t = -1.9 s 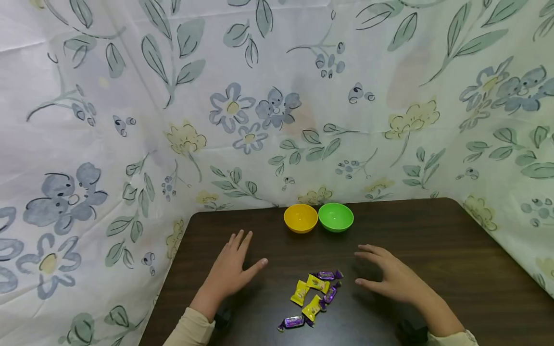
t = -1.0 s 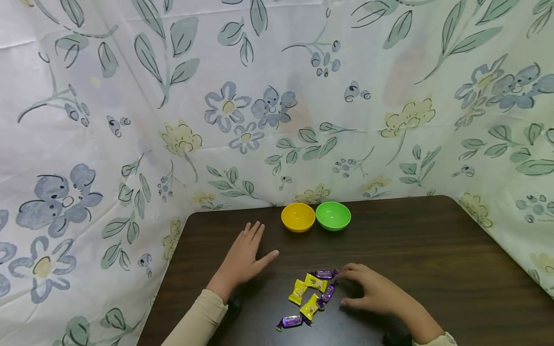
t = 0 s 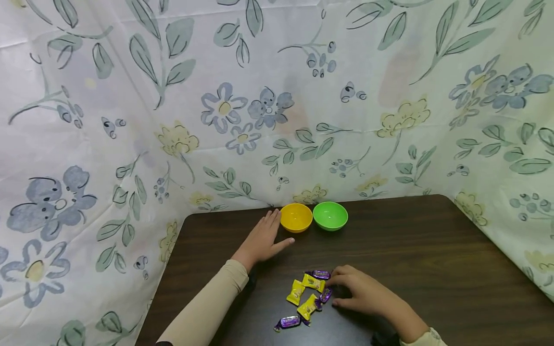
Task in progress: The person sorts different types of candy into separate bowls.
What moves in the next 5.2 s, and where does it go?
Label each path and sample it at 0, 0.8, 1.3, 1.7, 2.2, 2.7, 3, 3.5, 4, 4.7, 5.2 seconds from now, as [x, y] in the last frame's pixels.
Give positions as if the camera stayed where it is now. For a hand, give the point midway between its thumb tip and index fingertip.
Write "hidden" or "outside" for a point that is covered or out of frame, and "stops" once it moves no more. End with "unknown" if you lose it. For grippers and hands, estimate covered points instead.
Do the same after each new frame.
purple wrapped candy: [325, 296] [329, 303] [329, 307] [329, 305] [333, 286] [339, 271] [338, 269] [339, 250] [329, 237] [315, 224] [310, 219]
right hand: [328, 297] [330, 305] [331, 309] [332, 309] [336, 290] [343, 277] [343, 274] [343, 256] [333, 243] [319, 229] [313, 222]

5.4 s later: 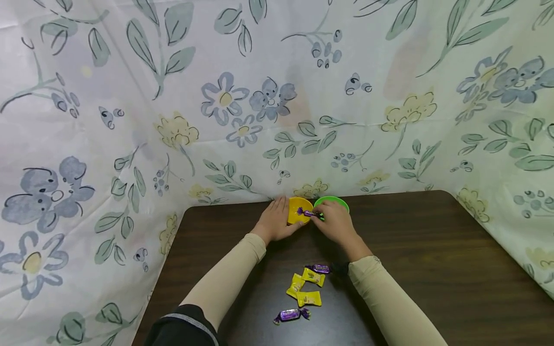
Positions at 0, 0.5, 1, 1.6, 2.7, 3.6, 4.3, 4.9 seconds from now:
purple wrapped candy: [309, 213] [297, 216] stops
purple wrapped candy: [321, 268] [321, 268] [321, 268] [321, 268] [320, 269] [315, 267] [318, 265] [324, 252]
right hand: [312, 216] [310, 214] [311, 229] [325, 265] [324, 273] [319, 272] [324, 268] [330, 256]

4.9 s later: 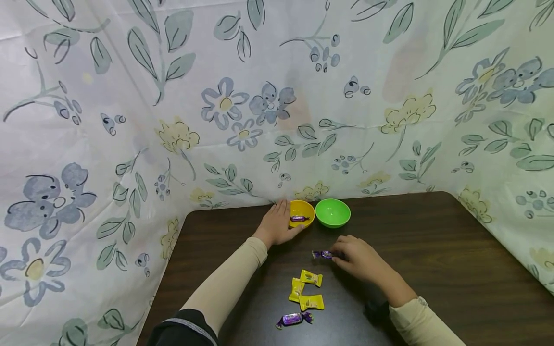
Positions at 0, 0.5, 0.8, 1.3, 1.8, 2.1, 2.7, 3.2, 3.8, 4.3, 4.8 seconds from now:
purple wrapped candy: [325, 255] [324, 235] [325, 225] [317, 216] [304, 213] [300, 219] hidden hidden hidden hidden hidden
right hand: [332, 258] [330, 239] [329, 229] [320, 217] [309, 216] [306, 215] [311, 235] [311, 273] [311, 299] [306, 312] [302, 320]

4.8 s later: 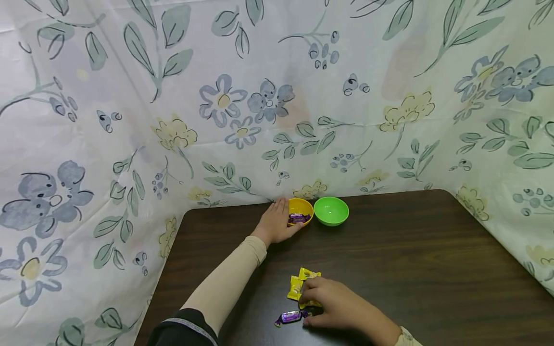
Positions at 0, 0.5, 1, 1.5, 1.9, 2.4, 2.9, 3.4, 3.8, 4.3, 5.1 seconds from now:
purple wrapped candy: [291, 316] [291, 316] [291, 316] [284, 323] [285, 326] [288, 330] [296, 322] [299, 319] [297, 318] [298, 309] [314, 256]
right hand: [301, 318] [299, 321] [294, 322] [290, 325] [289, 330] [293, 332] [299, 324] [303, 321] [302, 320] [303, 313] [317, 261]

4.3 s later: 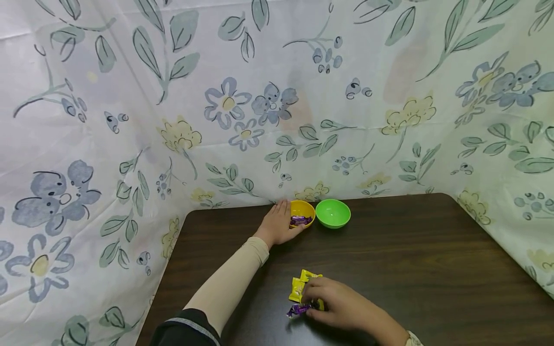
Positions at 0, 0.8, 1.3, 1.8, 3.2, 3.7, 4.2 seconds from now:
purple wrapped candy: [299, 309] [316, 257] [323, 232] [319, 221] [302, 219] hidden hidden
right hand: [305, 313] [319, 262] [326, 238] [323, 224] [317, 220] [330, 220] [343, 216]

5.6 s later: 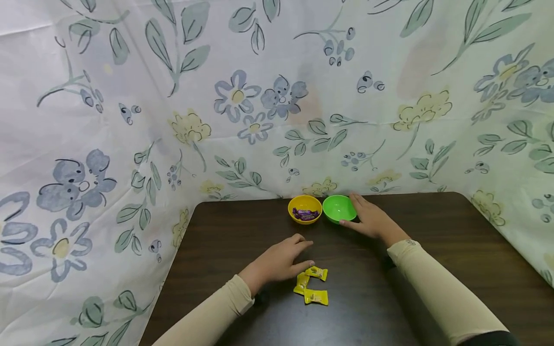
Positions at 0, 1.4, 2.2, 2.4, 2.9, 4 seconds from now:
yellow wrapped candy: [316, 297] [316, 297] [317, 297] [317, 296] [321, 297] [315, 267]
left hand: [313, 255] [319, 295] [319, 300] [318, 301] [323, 301] [316, 271]

